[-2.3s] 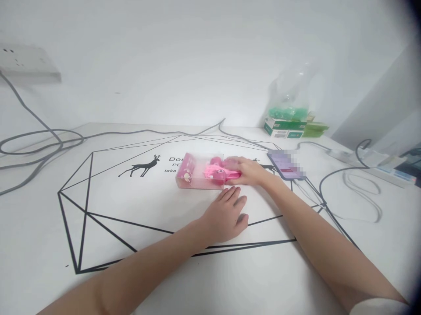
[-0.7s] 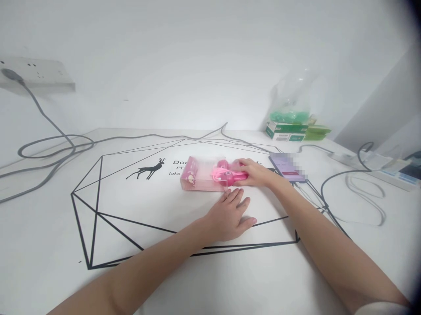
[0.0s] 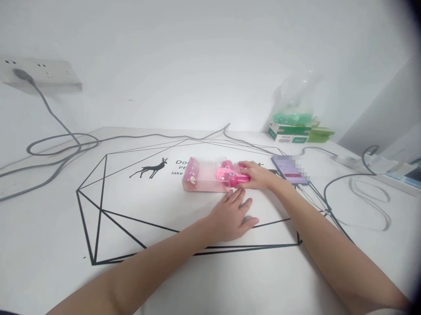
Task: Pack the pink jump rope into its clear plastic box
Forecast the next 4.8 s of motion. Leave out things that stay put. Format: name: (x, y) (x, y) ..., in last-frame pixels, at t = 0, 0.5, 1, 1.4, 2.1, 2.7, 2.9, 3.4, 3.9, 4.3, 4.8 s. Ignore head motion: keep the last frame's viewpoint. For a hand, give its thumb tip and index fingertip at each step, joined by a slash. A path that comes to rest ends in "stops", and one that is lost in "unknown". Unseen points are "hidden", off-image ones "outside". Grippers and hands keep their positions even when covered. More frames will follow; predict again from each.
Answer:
pink jump rope: (232, 175) (234, 174) (243, 170) (247, 157) (226, 154) (217, 155) (217, 154) (219, 158) stops
left hand: (257, 222)/(252, 201) (257, 222)/(252, 202) (256, 222)/(253, 202) (265, 238)/(264, 222) (233, 157)/(216, 137) (213, 149)/(204, 134) (209, 147)/(200, 132) (212, 151)/(206, 133) (213, 149)/(207, 136) (216, 150)/(212, 134) (209, 150)/(202, 130)
right hand: (238, 187)/(235, 175) (241, 186)/(240, 175) (245, 182)/(248, 169) (248, 172)/(252, 156) (228, 173)/(232, 153) (229, 153)/(226, 145) (227, 154)/(229, 146) (221, 173)/(218, 163) (220, 178)/(217, 167) (220, 176)/(217, 166) (228, 178)/(220, 170)

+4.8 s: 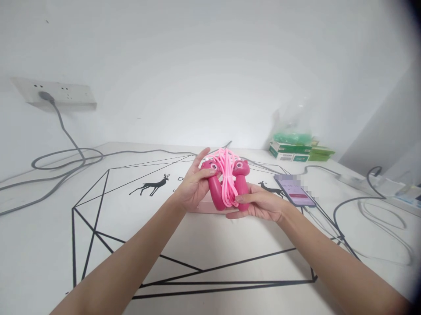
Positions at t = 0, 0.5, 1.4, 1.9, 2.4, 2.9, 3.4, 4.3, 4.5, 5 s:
pink jump rope: (227, 178) (228, 179) (230, 179) (226, 180) (225, 179) (228, 181) (227, 184) (225, 183) (222, 179) (217, 176)
left hand: (214, 170)/(208, 149) (219, 172)/(213, 151) (195, 151)/(207, 148) (223, 171)/(218, 153) (219, 167)/(218, 151) (228, 175)/(221, 153) (222, 167)/(218, 149) (215, 171)/(206, 161) (209, 168)/(199, 160) (208, 170)/(194, 165)
right hand: (234, 200)/(226, 191) (229, 201)/(222, 190) (226, 196)/(224, 190) (222, 199)/(217, 188) (234, 204)/(222, 195) (223, 200)/(219, 189) (224, 206)/(218, 194) (229, 187)/(225, 184) (234, 173)/(231, 174) (235, 169)/(228, 170)

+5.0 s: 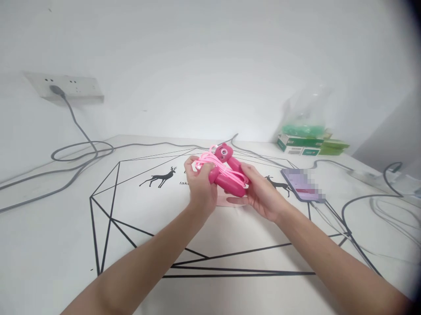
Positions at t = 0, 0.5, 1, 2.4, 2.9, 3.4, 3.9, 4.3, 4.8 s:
pink jump rope: (223, 171) (234, 169) (230, 178) (231, 180) (238, 177) (234, 177) (238, 182) (236, 183) (235, 185)
left hand: (214, 165)/(200, 159) (234, 166)/(217, 150) (232, 166)/(224, 155) unknown
right hand: (241, 164)/(233, 164) (244, 166)/(244, 163) (238, 171)/(240, 168) (242, 188)/(237, 166) (249, 185)/(244, 165) (245, 192)/(241, 164) (243, 172)/(244, 165) (246, 167)/(245, 163) (259, 199)/(265, 195)

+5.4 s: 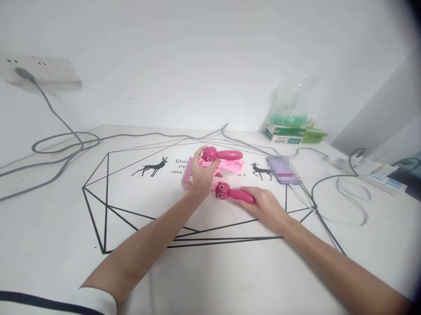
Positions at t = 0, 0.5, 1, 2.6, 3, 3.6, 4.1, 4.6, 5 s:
pink jump rope: (225, 170) (223, 163) (219, 158) (218, 166) (223, 169) (233, 166) (246, 168) (253, 164) (254, 161)
left hand: (220, 161)/(208, 147) (216, 156)/(203, 148) (213, 152)/(203, 149) (216, 159)/(204, 152) (223, 162)/(212, 152) (227, 158)/(218, 149) (232, 178)/(230, 163) (222, 181)/(232, 166) (221, 186)/(233, 166)
right hand: (235, 201)/(234, 196) (236, 171)/(241, 172) (231, 161)/(235, 162) (234, 153)/(232, 156) (238, 150)/(238, 156) (247, 152)/(249, 154) (261, 155)/(263, 156) (266, 153)/(268, 154) (272, 147)/(273, 149)

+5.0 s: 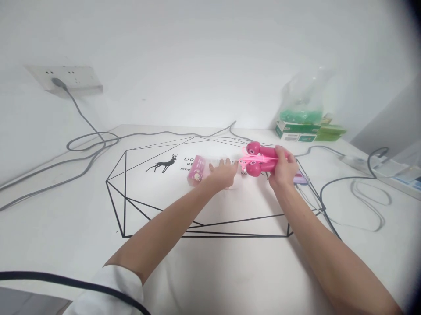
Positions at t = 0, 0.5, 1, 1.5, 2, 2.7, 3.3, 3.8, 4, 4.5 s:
pink jump rope: (260, 160) (260, 158) (244, 169) (240, 170) (238, 170) (233, 173) (235, 173) (231, 172) (224, 171) (223, 174)
left hand: (226, 184)/(239, 165) (233, 171)/(241, 159) (229, 173)/(231, 161) (231, 175)/(233, 161) (232, 178)/(234, 160) (232, 178)/(233, 162) (233, 179)/(234, 162) (232, 180)/(235, 162) (233, 181)/(234, 161) (232, 183)/(232, 159)
right hand: (278, 147)/(280, 149) (281, 145)/(283, 147) (259, 155)/(259, 157) (254, 160)/(253, 160) (252, 162)/(249, 163) (240, 173)/(242, 161) (239, 171)/(239, 162) (234, 179)/(232, 166) (230, 181)/(226, 167) (230, 187)/(230, 166)

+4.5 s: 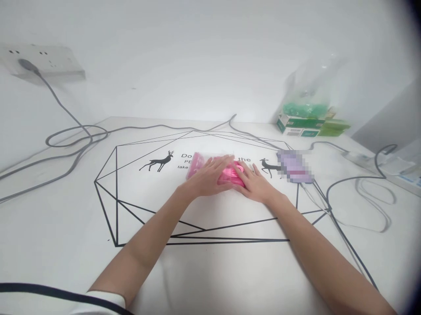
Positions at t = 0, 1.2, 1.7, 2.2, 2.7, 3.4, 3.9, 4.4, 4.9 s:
pink jump rope: (226, 173) (218, 170) (217, 169) (214, 169) stops
left hand: (235, 184)/(235, 158) (230, 189)/(229, 165) (229, 189)/(230, 166) (228, 188)/(229, 166) (224, 187)/(230, 166) (226, 186)/(230, 164) (226, 185)/(230, 163) (225, 186)/(230, 163) (228, 189)/(230, 164)

